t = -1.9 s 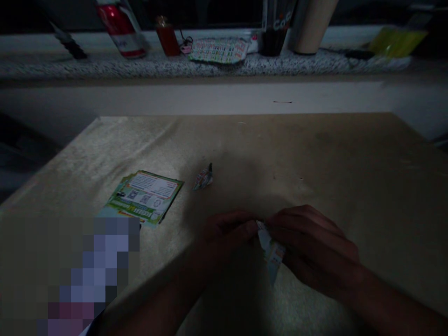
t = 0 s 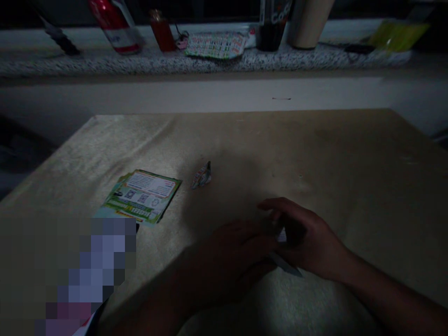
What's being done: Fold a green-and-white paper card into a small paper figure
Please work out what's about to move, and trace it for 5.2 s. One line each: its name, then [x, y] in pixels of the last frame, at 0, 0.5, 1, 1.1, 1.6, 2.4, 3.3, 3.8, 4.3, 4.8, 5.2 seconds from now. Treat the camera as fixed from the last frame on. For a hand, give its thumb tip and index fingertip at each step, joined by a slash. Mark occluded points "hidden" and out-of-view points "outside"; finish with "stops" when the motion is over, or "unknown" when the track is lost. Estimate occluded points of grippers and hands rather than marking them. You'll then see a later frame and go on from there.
folded green-and-white paper card: [284, 258] [270, 236] [269, 236] [269, 236] [265, 233] [266, 233] [262, 238] [268, 260] [267, 258] [269, 257] [268, 248]
left hand: [271, 266]/[281, 255] [262, 256]/[270, 247] [260, 245]/[260, 250] [260, 242]/[260, 250] [269, 247]/[263, 219] [258, 231]/[258, 232] [256, 232]/[253, 244] [264, 255]/[253, 265] [262, 258]/[257, 266] [261, 248]/[255, 260] [260, 237]/[259, 252]
right hand: [270, 242]/[261, 207] [282, 250]/[267, 240] [281, 245]/[274, 252] [280, 244]/[276, 254] [276, 247]/[271, 252] [268, 236]/[266, 235] [265, 246]/[265, 243] [263, 265]/[266, 267] [269, 258]/[263, 263] [272, 249]/[285, 266] [273, 240]/[289, 260]

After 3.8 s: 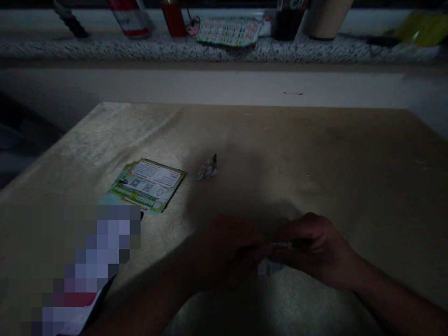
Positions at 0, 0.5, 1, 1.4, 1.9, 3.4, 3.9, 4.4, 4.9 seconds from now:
folded green-and-white paper card: [272, 256] [271, 254] [273, 253] [273, 244] [267, 233] [277, 236] [273, 248] [274, 255] [280, 270]
left hand: [268, 251]/[256, 260] [266, 253]/[261, 261] [265, 243]/[258, 255] [265, 233]/[262, 247] [258, 221]/[253, 234] [268, 241]/[264, 247] [268, 245]/[260, 254] [269, 248]/[258, 254] [276, 261]/[262, 262]
right hand: [267, 261]/[269, 262] [274, 254]/[267, 259] [276, 245]/[289, 263] [278, 236]/[293, 257] [278, 231]/[282, 256] [275, 240]/[275, 246] [271, 240]/[273, 244] [273, 240]/[272, 246] [277, 244]/[281, 254]

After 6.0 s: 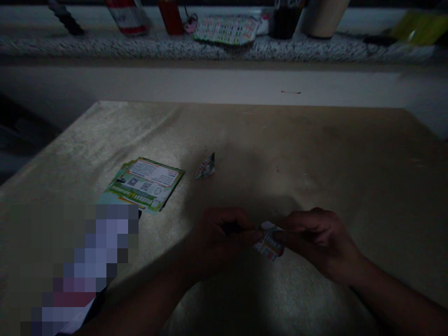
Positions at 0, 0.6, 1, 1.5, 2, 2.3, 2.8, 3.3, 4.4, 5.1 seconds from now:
folded green-and-white paper card: [269, 241] [268, 213] [260, 219] [260, 222] [247, 213] [251, 218] [246, 228] [243, 212] [245, 201] [256, 213]
left hand: [262, 235]/[253, 243] [264, 223]/[259, 229] [266, 228]/[265, 227] [268, 222]/[262, 223] [251, 203]/[247, 208] [252, 207]/[250, 211] [246, 211]/[246, 214] [242, 200]/[240, 207] [252, 215]/[240, 187] [252, 232]/[258, 202]
right hand: [273, 237]/[271, 247] [270, 224]/[275, 231] [267, 224]/[270, 232] [268, 221]/[269, 227] [249, 207]/[253, 216] [252, 205]/[255, 216] [248, 213]/[248, 220] [250, 208]/[251, 213] [249, 210]/[250, 197] [262, 218]/[259, 210]

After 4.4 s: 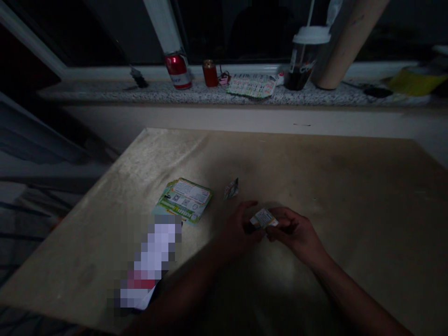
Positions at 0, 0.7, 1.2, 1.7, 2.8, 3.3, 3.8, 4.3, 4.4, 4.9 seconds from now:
folded green-and-white paper card: [263, 219] [272, 230] [269, 231] stops
left hand: [270, 232]/[259, 206] [268, 246]/[273, 221] [264, 240]/[271, 224] [264, 234]/[265, 231] [257, 223]/[255, 222] [257, 218]/[254, 216] [258, 217]/[254, 216] [259, 222]/[267, 213] stops
right hand: [267, 228]/[267, 216] [277, 235]/[274, 228] [275, 237]/[267, 231] [275, 234]/[268, 231] [276, 226]/[272, 223] [272, 219]/[274, 222] [271, 218]/[274, 222] [271, 218]/[274, 221] [271, 219]/[274, 223] [271, 221]/[276, 225]

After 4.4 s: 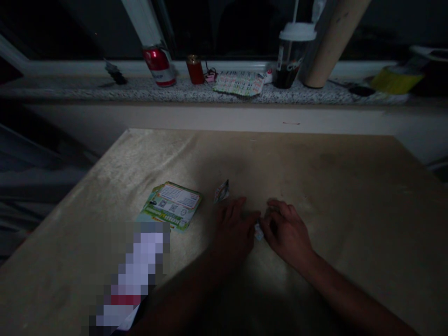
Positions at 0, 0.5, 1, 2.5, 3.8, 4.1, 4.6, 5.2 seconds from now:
folded green-and-white paper card: [258, 231] [259, 230] [260, 229] [266, 242] [270, 233] [267, 232] [268, 239] [265, 240]
left hand: [251, 224]/[260, 214] [252, 224]/[260, 213] [252, 224]/[260, 213] [269, 238]/[264, 245] [263, 234]/[261, 240] [261, 233]/[258, 242] [260, 235]/[253, 244] [258, 241]/[259, 233]
right hand: [263, 220]/[266, 224] [263, 222]/[268, 226] [267, 223]/[269, 222] [270, 233]/[278, 248] [266, 229]/[267, 242] [262, 230]/[262, 240] [276, 226]/[260, 231] [271, 232]/[269, 226]

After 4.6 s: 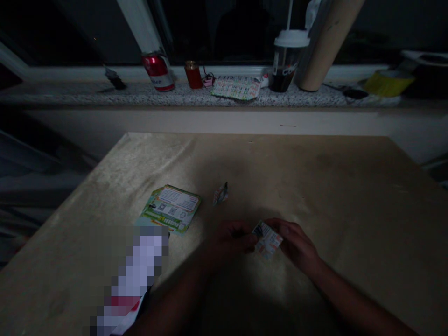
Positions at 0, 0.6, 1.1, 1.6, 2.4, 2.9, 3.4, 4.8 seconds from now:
folded green-and-white paper card: [267, 240] [264, 241] [258, 234] [263, 228] [262, 227] [262, 228] [263, 234] [249, 235]
left hand: [259, 236]/[252, 246] [257, 243]/[258, 234] [250, 240]/[252, 237] [256, 239]/[256, 238] [253, 229]/[254, 234] [255, 228]/[250, 227] [257, 229]/[260, 241] [253, 222]/[251, 238]
right hand: [275, 228]/[259, 232] [269, 234]/[268, 227] [276, 244]/[272, 236] [276, 237]/[273, 235] [271, 230]/[273, 240] [270, 230]/[274, 240] [259, 238]/[262, 246] [262, 243]/[251, 239]

